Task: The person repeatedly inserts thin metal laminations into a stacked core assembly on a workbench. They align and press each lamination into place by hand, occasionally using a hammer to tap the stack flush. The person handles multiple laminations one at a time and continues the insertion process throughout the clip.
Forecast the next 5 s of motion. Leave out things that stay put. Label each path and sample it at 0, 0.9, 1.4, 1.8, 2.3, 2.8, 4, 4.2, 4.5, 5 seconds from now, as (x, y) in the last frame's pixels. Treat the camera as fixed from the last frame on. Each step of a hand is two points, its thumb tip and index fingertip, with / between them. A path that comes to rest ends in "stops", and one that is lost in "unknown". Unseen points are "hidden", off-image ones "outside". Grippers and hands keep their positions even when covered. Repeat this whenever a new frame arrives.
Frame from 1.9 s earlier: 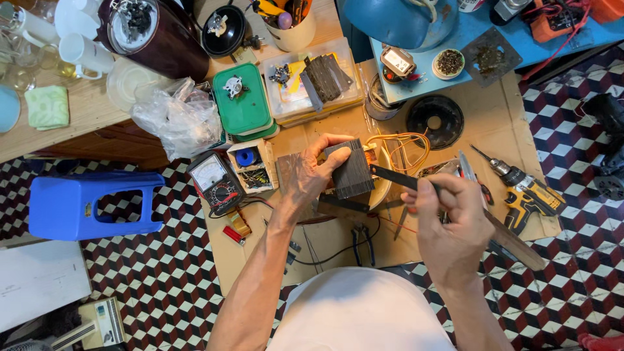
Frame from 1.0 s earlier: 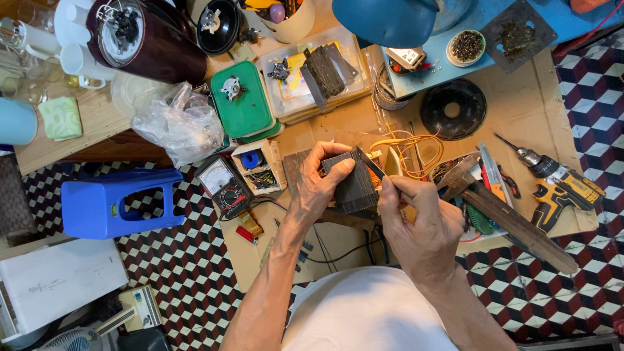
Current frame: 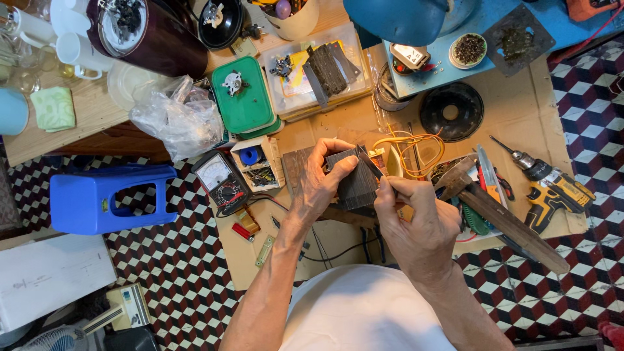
thin dark metal lamination strip: (372, 167) (362, 178) (368, 178) (360, 171) (362, 167) (364, 163) hidden hidden hidden hidden
thin dark metal lamination strip: (352, 210) (352, 210) (352, 210) (352, 210) (352, 210) (352, 210) (426, 94) (402, 161) (389, 180) (384, 184)
left hand: (353, 158)/(349, 149) (353, 158)/(348, 152) (352, 161)/(349, 154) (352, 163)/(344, 142) (351, 167)/(354, 152) (349, 168)/(353, 158) (349, 172)/(354, 155) (350, 168)/(349, 155) (355, 161)/(348, 152) (355, 156)/(348, 153)
right hand: (380, 184)/(394, 185) (359, 202)/(370, 204) (369, 197)/(381, 204) (359, 191)/(373, 197) (354, 144)/(361, 144) (339, 156)/(362, 149) (432, 134)/(449, 149) (396, 176)/(402, 179) (390, 192)/(393, 191) (390, 192)/(391, 187)

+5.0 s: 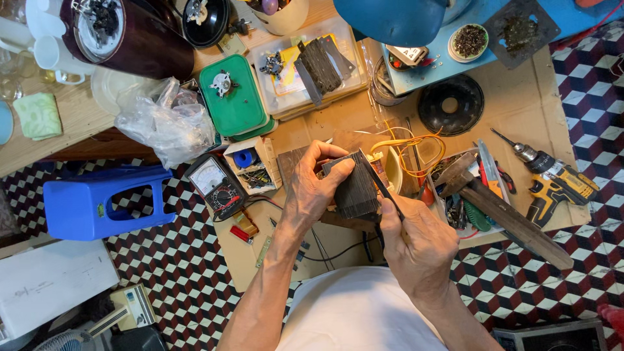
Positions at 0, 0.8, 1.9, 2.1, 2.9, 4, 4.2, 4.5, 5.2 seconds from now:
thin dark metal lamination strip: (381, 185) (378, 182) (373, 180) (374, 181) (372, 192) (380, 196) (378, 196) (373, 195) (371, 194)
left hand: (349, 163)/(342, 158) (351, 162)/(345, 160) (351, 162)/(345, 161) (351, 163)/(345, 161) (349, 161)/(346, 160) (351, 167)/(347, 161) (345, 170)/(345, 163) (341, 149)/(346, 162) (358, 152)/(347, 161)
right hand: (385, 202)/(387, 196) (383, 202)/(383, 196) (380, 202)/(381, 198) (379, 201)/(381, 198) (372, 203)/(377, 200) (375, 207)/(381, 214) (374, 210)/(381, 207) (370, 215)/(378, 206) (366, 209)/(376, 212)

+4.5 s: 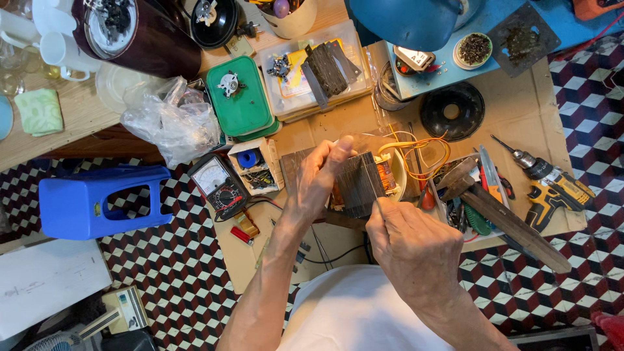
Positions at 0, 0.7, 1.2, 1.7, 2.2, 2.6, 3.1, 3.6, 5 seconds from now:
thin dark metal lamination strip: (374, 193) (373, 192) (362, 166) (356, 164) (350, 161) (347, 158) (346, 152) hidden hidden
left hand: (346, 146)/(350, 160) (362, 150)/(351, 159) (357, 147)/(351, 149) (330, 151)/(347, 157) (335, 160)/(349, 155) (336, 158)/(349, 155) (337, 160)/(351, 154) (339, 159)/(350, 154) (329, 159)/(349, 159)
right hand: (375, 212)/(383, 202) (371, 205)/(380, 209) (358, 172)/(376, 196) (347, 161)/(366, 180) (354, 137)/(373, 154) (346, 149)/(369, 161) (347, 137)/(367, 151) (348, 154)/(371, 167) (354, 157)/(386, 127)

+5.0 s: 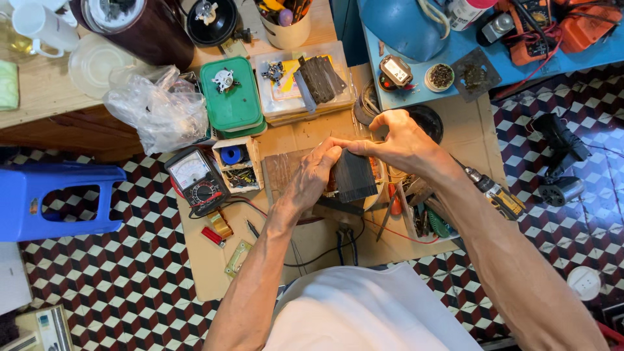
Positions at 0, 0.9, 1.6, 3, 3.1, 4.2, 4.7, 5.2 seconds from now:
thin dark metal lamination strip: (340, 206) (370, 213) (395, 150) (387, 146) (387, 146) (384, 147) (372, 145) (363, 144)
left hand: (331, 151)/(345, 155) (354, 154)/(356, 146) (362, 167)/(349, 142) (362, 170)/(350, 142) (362, 169)/(352, 142) (362, 171)/(353, 145) (351, 160)/(351, 139) (337, 132)/(346, 145)
right hand: (353, 151)/(377, 130) (380, 218)/(381, 224) (389, 175)/(397, 160) (384, 173)/(390, 159) (384, 174)/(390, 158) (380, 172)/(386, 157) (355, 129)/(367, 136) (354, 141)/(361, 129)

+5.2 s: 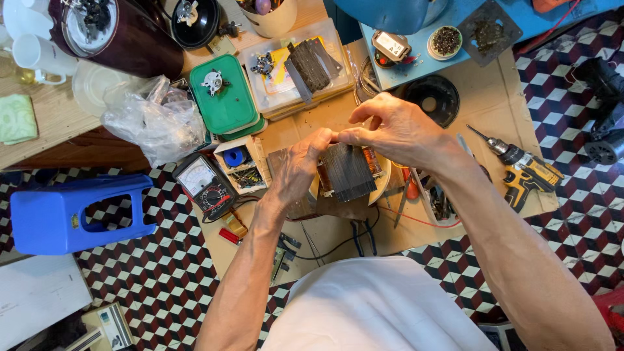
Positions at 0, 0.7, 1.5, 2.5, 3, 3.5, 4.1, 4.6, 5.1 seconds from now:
wooden-handled hammer: (481, 194) (481, 194) (481, 194) (471, 217) (385, 201) (377, 193) (389, 197) (466, 203) (480, 202)
left hand: (322, 132)/(340, 140) (329, 139)/(344, 140) (332, 136)/(350, 142) (344, 170)/(335, 144) (346, 174)/(337, 143) (346, 171)/(338, 139) (347, 169)/(340, 136) (352, 167)/(346, 134) (350, 159)/(341, 124)
right hand: (342, 139)/(353, 123) (351, 142)/(350, 135) (482, 145)/(468, 142) (449, 189)/(450, 176) (364, 163)/(358, 134) (358, 156)/(352, 133) (372, 168)/(366, 144) (449, 191)/(456, 171) (459, 194)/(470, 179)

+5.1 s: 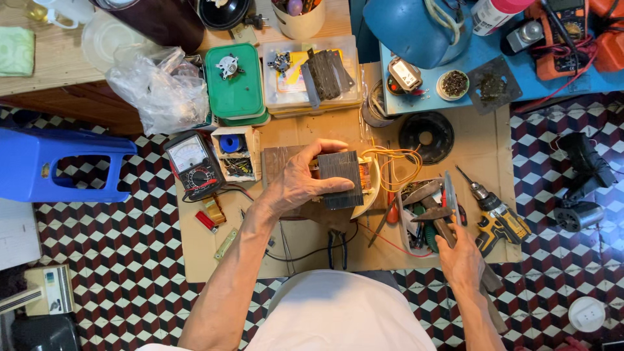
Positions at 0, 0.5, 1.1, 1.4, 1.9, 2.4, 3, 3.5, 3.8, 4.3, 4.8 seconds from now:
thin dark metal lamination strip: hidden hidden (313, 91) (311, 85) (288, 79) (392, 273) (361, 240) (397, 211) (403, 222) (404, 209) (378, 195)
small bunch of gray metal lamination strips: (310, 86) (310, 86) (310, 86) (311, 85) (288, 78) (389, 275) (352, 246) (308, 219) (301, 199) (329, 205) (331, 233)
left hand: (349, 187)/(347, 151) (339, 152)/(342, 134) (330, 113)/(304, 99) (320, 106)/(308, 101) (291, 117)/(288, 114) (376, 296)/(377, 281) (360, 247)/(364, 241) (313, 215)/(320, 203) (303, 198)/(306, 191) (325, 214)/(308, 190) (355, 183)/(342, 149)
right hand: (439, 240)/(452, 228) (440, 236)/(454, 224) (448, 237)/(469, 223) (446, 236)/(467, 223) (483, 227)/(477, 224) (400, 263)/(397, 250) (372, 228)/(371, 223) (413, 195)/(418, 185) (421, 210)/(431, 194) (426, 209)/(435, 205) (384, 202)/(394, 210)

